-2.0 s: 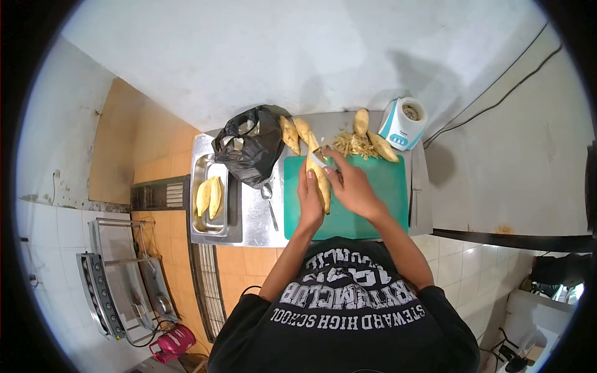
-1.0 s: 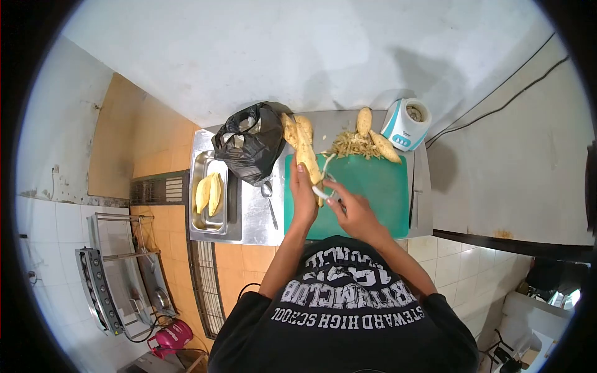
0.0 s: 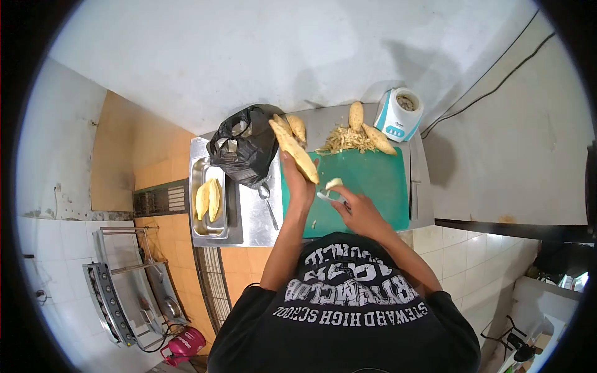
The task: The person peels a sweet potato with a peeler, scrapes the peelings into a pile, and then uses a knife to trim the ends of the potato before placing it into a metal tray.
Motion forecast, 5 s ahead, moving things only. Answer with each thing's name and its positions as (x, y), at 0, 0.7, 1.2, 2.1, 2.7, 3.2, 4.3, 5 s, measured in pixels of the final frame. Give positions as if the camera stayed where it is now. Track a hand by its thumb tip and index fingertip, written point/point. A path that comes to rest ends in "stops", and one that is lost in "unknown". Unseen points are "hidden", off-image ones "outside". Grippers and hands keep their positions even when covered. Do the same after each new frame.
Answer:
long peeled sweet potato: (296, 151) (316, 164) (313, 161) (322, 165) (313, 160) (315, 164) (291, 157) (323, 169)
white Y-shaped peeler: (328, 196) (325, 159) (333, 164) (321, 142) (327, 163) (318, 167) (316, 197) (317, 152)
left hand: (283, 151)/(288, 141) (303, 157)/(320, 149) (300, 155)/(315, 152) (312, 156)/(321, 146) (302, 154)/(309, 142) (303, 156)/(312, 146) (275, 156)/(289, 148) (309, 159)/(329, 156)
right hand: (333, 201)/(331, 186) (328, 166)/(328, 149) (340, 172)/(339, 154) (328, 150)/(326, 130) (333, 168)/(331, 150) (326, 173)/(323, 158) (321, 202)/(318, 186) (325, 159)/(324, 141)

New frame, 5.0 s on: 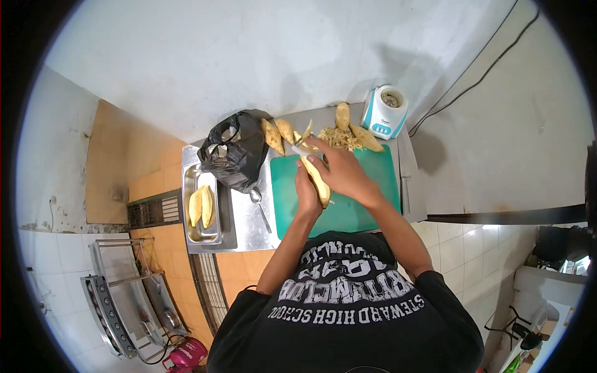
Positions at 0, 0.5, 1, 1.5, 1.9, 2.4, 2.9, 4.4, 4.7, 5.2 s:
long peeled sweet potato: (312, 169) (281, 160) (302, 167) (286, 160) (293, 167) (293, 163) (290, 162) (284, 159) (276, 161) (272, 158)
white Y-shaped peeler: (304, 151) (319, 198) (301, 161) (309, 173) (299, 168) (309, 183) (300, 166) (301, 166) (309, 198) (307, 192)
left hand: (297, 160)/(317, 155) (262, 156)/(279, 148) (287, 158)/(303, 154) (269, 156)/(287, 150) (275, 161)/(297, 157) (275, 159)/(295, 151) (271, 154)/(293, 146) (266, 153)/(284, 145) (255, 154)/(272, 144) (252, 154)/(264, 143)
right hand: (312, 157)/(310, 140) (324, 206)/(318, 191) (311, 165)/(306, 147) (315, 179)/(311, 162) (303, 178)/(298, 162) (316, 188)/(312, 170) (309, 173)/(305, 156) (309, 174)/(305, 159) (317, 203)/(311, 190) (313, 198)/(308, 184)

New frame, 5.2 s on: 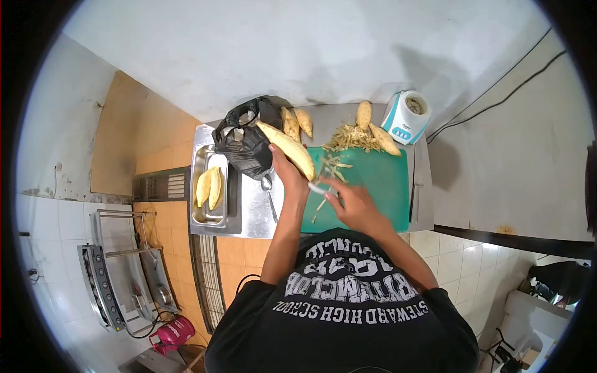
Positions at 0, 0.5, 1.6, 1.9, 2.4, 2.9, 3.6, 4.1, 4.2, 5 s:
long peeled sweet potato: (290, 148) (298, 151) (293, 151) (291, 157) (290, 150) (290, 152) (288, 148) (283, 152) (284, 150) (281, 161)
white Y-shaped peeler: (322, 187) (315, 164) (317, 169) (319, 189) (316, 175) (340, 177) (325, 187) (332, 196) (332, 191) (371, 181)
left hand: (270, 142)/(283, 132) (278, 144)/(294, 133) (273, 148)/(284, 134) (268, 153)/(281, 141) (277, 148)/(287, 142) (275, 144)/(283, 137) (266, 143)/(276, 129) (261, 148)/(272, 135) (261, 148)/(271, 134) (260, 156)/(272, 144)
right hand: (327, 194)/(324, 180) (324, 171)/(321, 155) (324, 177)/(320, 161) (326, 194)/(323, 179) (325, 182)/(320, 165) (347, 183)/(344, 164) (333, 194)/(329, 179) (334, 199)/(331, 185) (337, 197)/(334, 182) (368, 183)/(369, 183)

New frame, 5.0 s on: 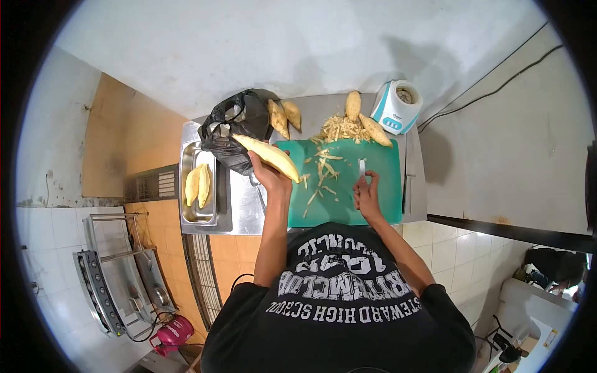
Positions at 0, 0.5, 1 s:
long peeled sweet potato: (269, 156) (281, 154) (283, 158)
white Y-shaped peeler: (362, 173) (344, 181) (355, 188)
left hand: (247, 151)/(259, 139) (260, 146)/(273, 137) (263, 149)/(277, 141)
right hand: (359, 175)/(360, 175) (353, 174)/(339, 179) (360, 184)/(357, 188)

